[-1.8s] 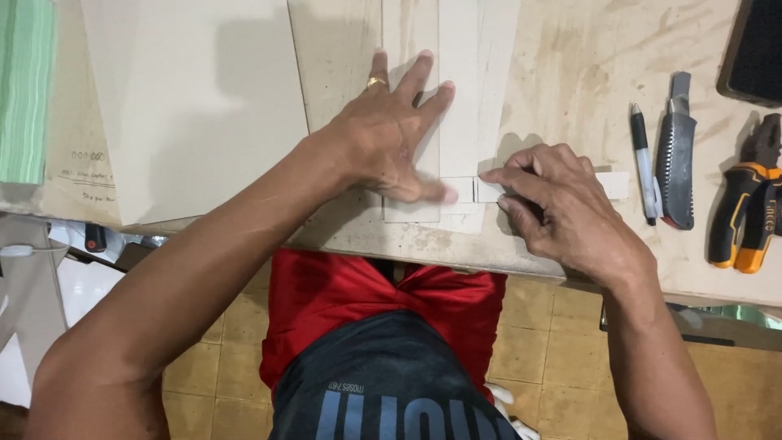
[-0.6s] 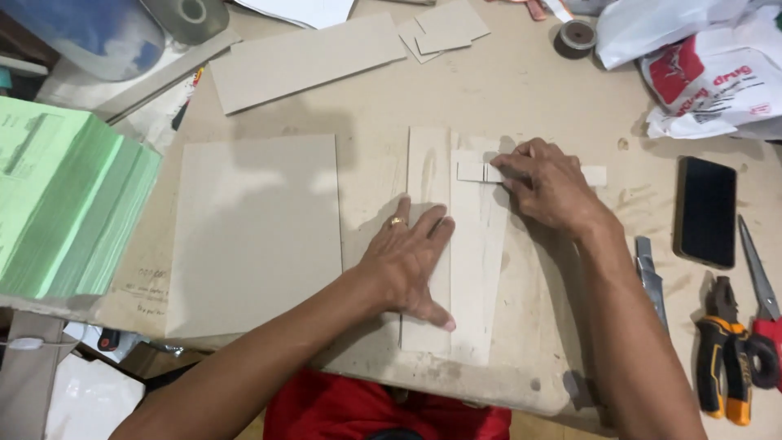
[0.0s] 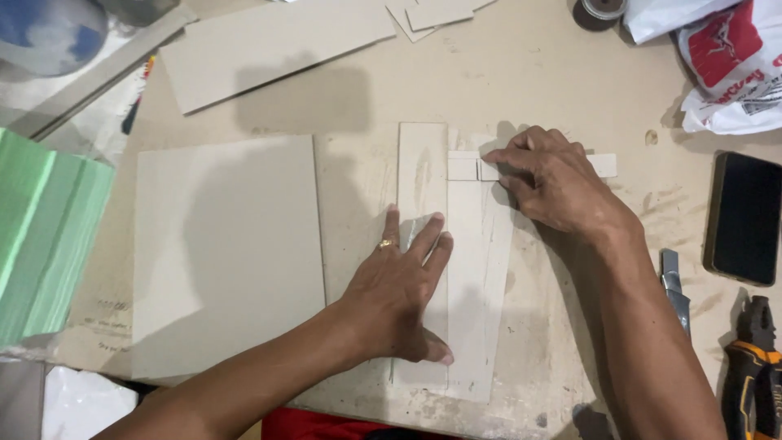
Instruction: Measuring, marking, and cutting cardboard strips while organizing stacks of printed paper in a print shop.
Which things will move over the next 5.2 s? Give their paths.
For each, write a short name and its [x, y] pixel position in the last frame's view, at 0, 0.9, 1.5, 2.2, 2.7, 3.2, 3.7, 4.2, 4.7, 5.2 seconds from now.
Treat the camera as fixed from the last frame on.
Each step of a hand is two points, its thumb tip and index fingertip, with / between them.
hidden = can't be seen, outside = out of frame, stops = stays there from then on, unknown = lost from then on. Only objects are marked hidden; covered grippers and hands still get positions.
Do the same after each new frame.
left hand: [451, 370]/[448, 236] [448, 369]/[455, 241] [449, 368]/[455, 243] [454, 368]/[461, 246] [454, 235]/[455, 228] [463, 302]/[475, 201] [456, 361]/[459, 245] [456, 368]/[457, 253] stops

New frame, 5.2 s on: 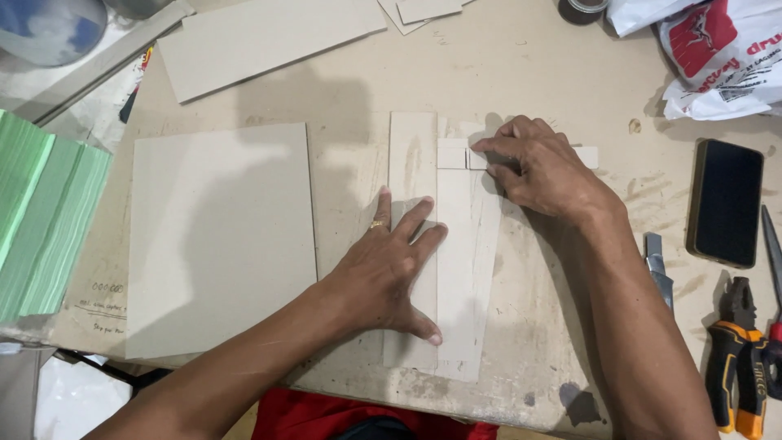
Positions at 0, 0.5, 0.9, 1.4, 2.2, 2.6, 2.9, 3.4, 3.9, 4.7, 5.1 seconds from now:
small cardboard gauge strip with black marks: [518, 155] [516, 156] [517, 156] [523, 162] [523, 343] stops
right hand: [496, 173]/[473, 153] [497, 173]/[474, 153] [497, 173]/[474, 152] [496, 166]/[479, 145] [511, 358]/[479, 326] [505, 358]/[476, 324] stops

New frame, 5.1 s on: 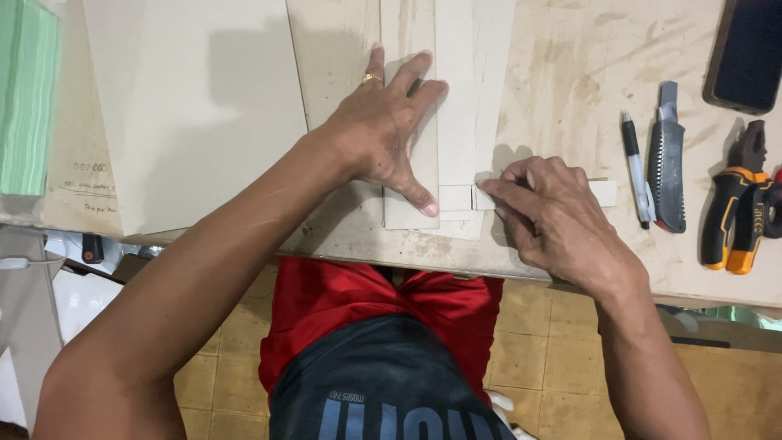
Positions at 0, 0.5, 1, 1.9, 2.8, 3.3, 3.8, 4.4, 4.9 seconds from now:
small cardboard gauge strip with black marks: [527, 196] [527, 195] [527, 196] [527, 196] [527, 195] [527, 194] [575, 83] outside [526, 1]
left hand: [434, 220]/[444, 86] [430, 222]/[444, 84] [421, 245]/[449, 81] [420, 243]/[447, 82] [441, 205]/[446, 81] [440, 207]/[446, 82] [431, 183]/[439, 62] [433, 174]/[437, 68] [432, 201]/[437, 77]
right hand: [509, 216]/[481, 184] [508, 218]/[480, 184] [507, 219]/[480, 184] [506, 219]/[480, 184] [509, 217]/[481, 182] [511, 216]/[481, 181] [549, 98]/[531, 66] [507, 14]/outside [507, 25]/outside

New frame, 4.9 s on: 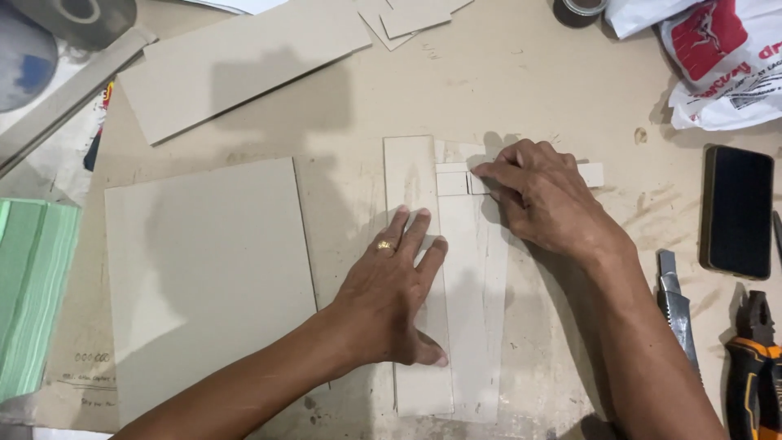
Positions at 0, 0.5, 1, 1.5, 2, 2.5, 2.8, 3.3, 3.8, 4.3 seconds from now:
small cardboard gauge strip with black marks: [520, 178] [519, 179] [543, 172] stops
gray utility knife: [676, 306] [676, 306] [676, 306] [676, 306] [608, 331] [562, 321] [639, 349] [460, 216] [449, 209] [445, 208]
left hand: [442, 369]/[440, 244] [438, 369]/[437, 239] [432, 364]/[428, 232] [428, 374]/[431, 243] [429, 370]/[432, 244] [435, 376]/[431, 244] [434, 384]/[428, 241] stops
right hand: [504, 198]/[474, 172] [501, 197]/[474, 172] [593, 262]/[594, 228] [661, 343]/[686, 301] [600, 357]/[647, 317] [554, 355]/[573, 316] [609, 354]/[645, 308] [462, 240]/[471, 197] [450, 233]/[456, 189] [448, 240]/[450, 197]

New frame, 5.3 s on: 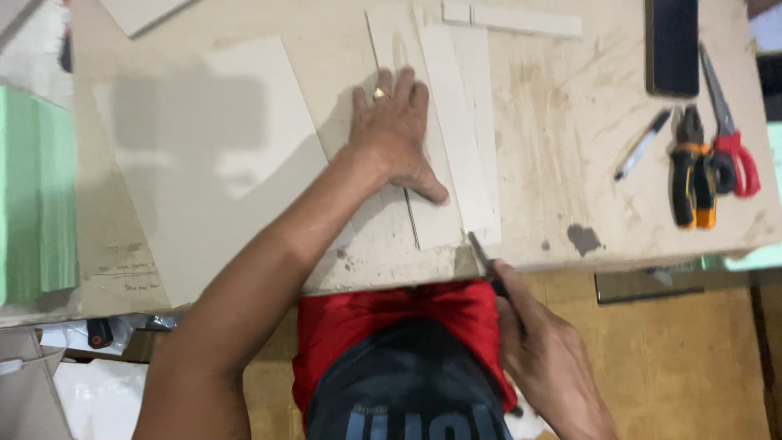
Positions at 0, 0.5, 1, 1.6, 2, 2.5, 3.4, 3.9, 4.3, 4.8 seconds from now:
gray utility knife: [491, 271] [452, 66] [436, 58] [460, 163] [483, 275] [539, 182] [539, 182] [536, 175] [562, 149] [457, 61]
right hand: [501, 305]/[503, 259] [455, 91]/[454, 51] [440, 78]/[437, 43] [453, 190]/[447, 156] [492, 310]/[489, 259] [580, 140]/[582, 165] [653, 37]/[713, 8] [536, 200]/[562, 160] [559, 173]/[570, 148] [463, 89]/[464, 49]

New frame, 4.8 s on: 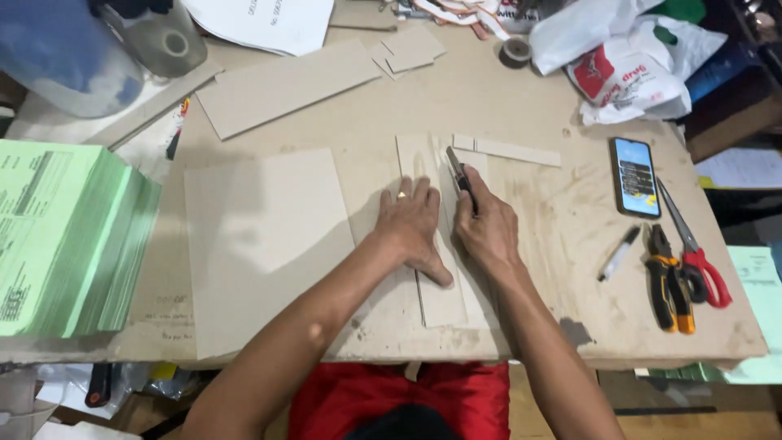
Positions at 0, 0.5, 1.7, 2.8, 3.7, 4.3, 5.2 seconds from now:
gray utility knife: [461, 176] [448, 170] [473, 314] [477, 202] [442, 173] [489, 370] [563, 310]
long pale cardboard strip: [470, 275] [470, 275] [470, 275] [470, 275] [470, 275] [470, 275] [485, 247]
left hand: [451, 290]/[434, 197] [447, 287]/[432, 195] [445, 291]/[433, 190] [449, 291]/[432, 195] [447, 290]/[433, 197] [447, 291]/[434, 189] [484, 360]/[440, 288]
right hand: [464, 196]/[466, 168] [452, 189]/[452, 162] [479, 351]/[479, 308] [475, 220]/[481, 193] [445, 189]/[443, 169] [496, 399]/[495, 349] [504, 337]/[575, 302]

